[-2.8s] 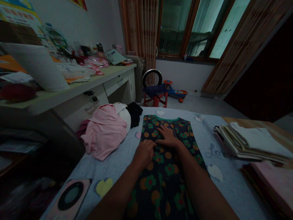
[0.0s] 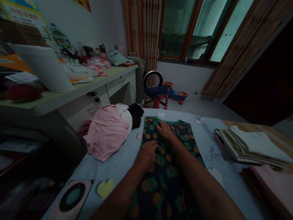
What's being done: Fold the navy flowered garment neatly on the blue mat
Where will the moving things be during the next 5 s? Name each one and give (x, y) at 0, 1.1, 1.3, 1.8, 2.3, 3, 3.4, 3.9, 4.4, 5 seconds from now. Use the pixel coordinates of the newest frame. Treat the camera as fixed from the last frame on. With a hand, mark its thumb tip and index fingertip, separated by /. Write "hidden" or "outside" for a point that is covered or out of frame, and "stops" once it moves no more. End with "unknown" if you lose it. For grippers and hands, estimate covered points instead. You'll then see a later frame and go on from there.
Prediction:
right hand: (157, 126)/(158, 122) (149, 125)/(154, 120) (153, 124)/(155, 118) (181, 133)/(177, 131) (176, 135)/(176, 130) (178, 131)/(176, 128) (176, 132)/(176, 126) (175, 131)/(174, 127) (177, 131)/(173, 126) (173, 131)/(173, 125)

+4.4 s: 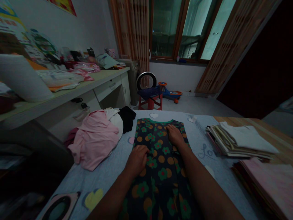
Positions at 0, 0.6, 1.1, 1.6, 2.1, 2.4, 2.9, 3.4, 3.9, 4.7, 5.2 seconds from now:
right hand: (170, 131)/(166, 127) (165, 131)/(166, 126) (159, 135)/(162, 127) (155, 137)/(159, 128) (152, 141)/(155, 130) (150, 141)/(152, 131) (153, 140)/(153, 134) (170, 131)/(173, 127) (172, 128)/(173, 126) (173, 126)/(177, 124) (173, 131)/(172, 130)

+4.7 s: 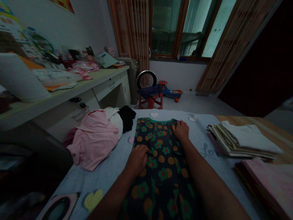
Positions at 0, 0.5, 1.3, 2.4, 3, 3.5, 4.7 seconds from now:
navy flowered garment: (160, 168) (161, 170) (159, 173) (159, 173) (160, 173) (160, 173) (160, 175)
right hand: (173, 125)/(177, 123) (173, 131)/(173, 129) (167, 139)/(170, 132) (172, 137)/(174, 132) (176, 133)/(175, 128) (176, 134)/(177, 127) (174, 142)/(176, 134)

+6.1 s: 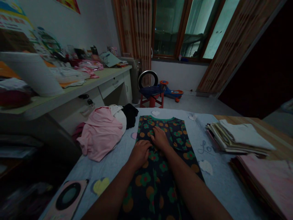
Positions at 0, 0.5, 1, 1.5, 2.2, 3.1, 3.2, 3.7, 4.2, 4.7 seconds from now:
right hand: (152, 135)/(152, 129) (155, 133)/(152, 132) (150, 136)/(151, 134) (152, 139)/(150, 131) (151, 138)/(151, 136) (151, 139)/(151, 131) (151, 139)/(150, 132) (151, 140)/(150, 131) (149, 126)/(145, 125) (141, 131)/(145, 123)

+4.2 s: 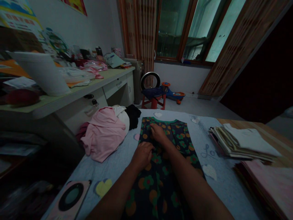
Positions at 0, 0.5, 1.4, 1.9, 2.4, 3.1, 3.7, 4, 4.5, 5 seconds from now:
right hand: (152, 127)/(148, 126) (144, 132)/(148, 124) (144, 128)/(146, 121) (144, 127)/(147, 120) (145, 126)/(147, 121) (146, 128)/(148, 125) (143, 128)/(147, 121) (147, 127)/(148, 126) (145, 134)/(147, 128) (147, 132)/(147, 127)

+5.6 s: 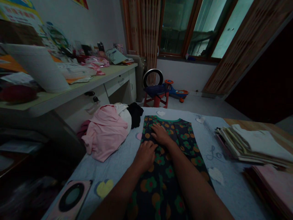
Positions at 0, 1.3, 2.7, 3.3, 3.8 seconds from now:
left hand: (153, 153)/(158, 147) (153, 153)/(157, 148) (149, 149)/(152, 147) stops
right hand: (152, 134)/(150, 127) (151, 126)/(152, 122) (147, 129)/(150, 122) (149, 127)/(151, 122) (149, 135)/(151, 127)

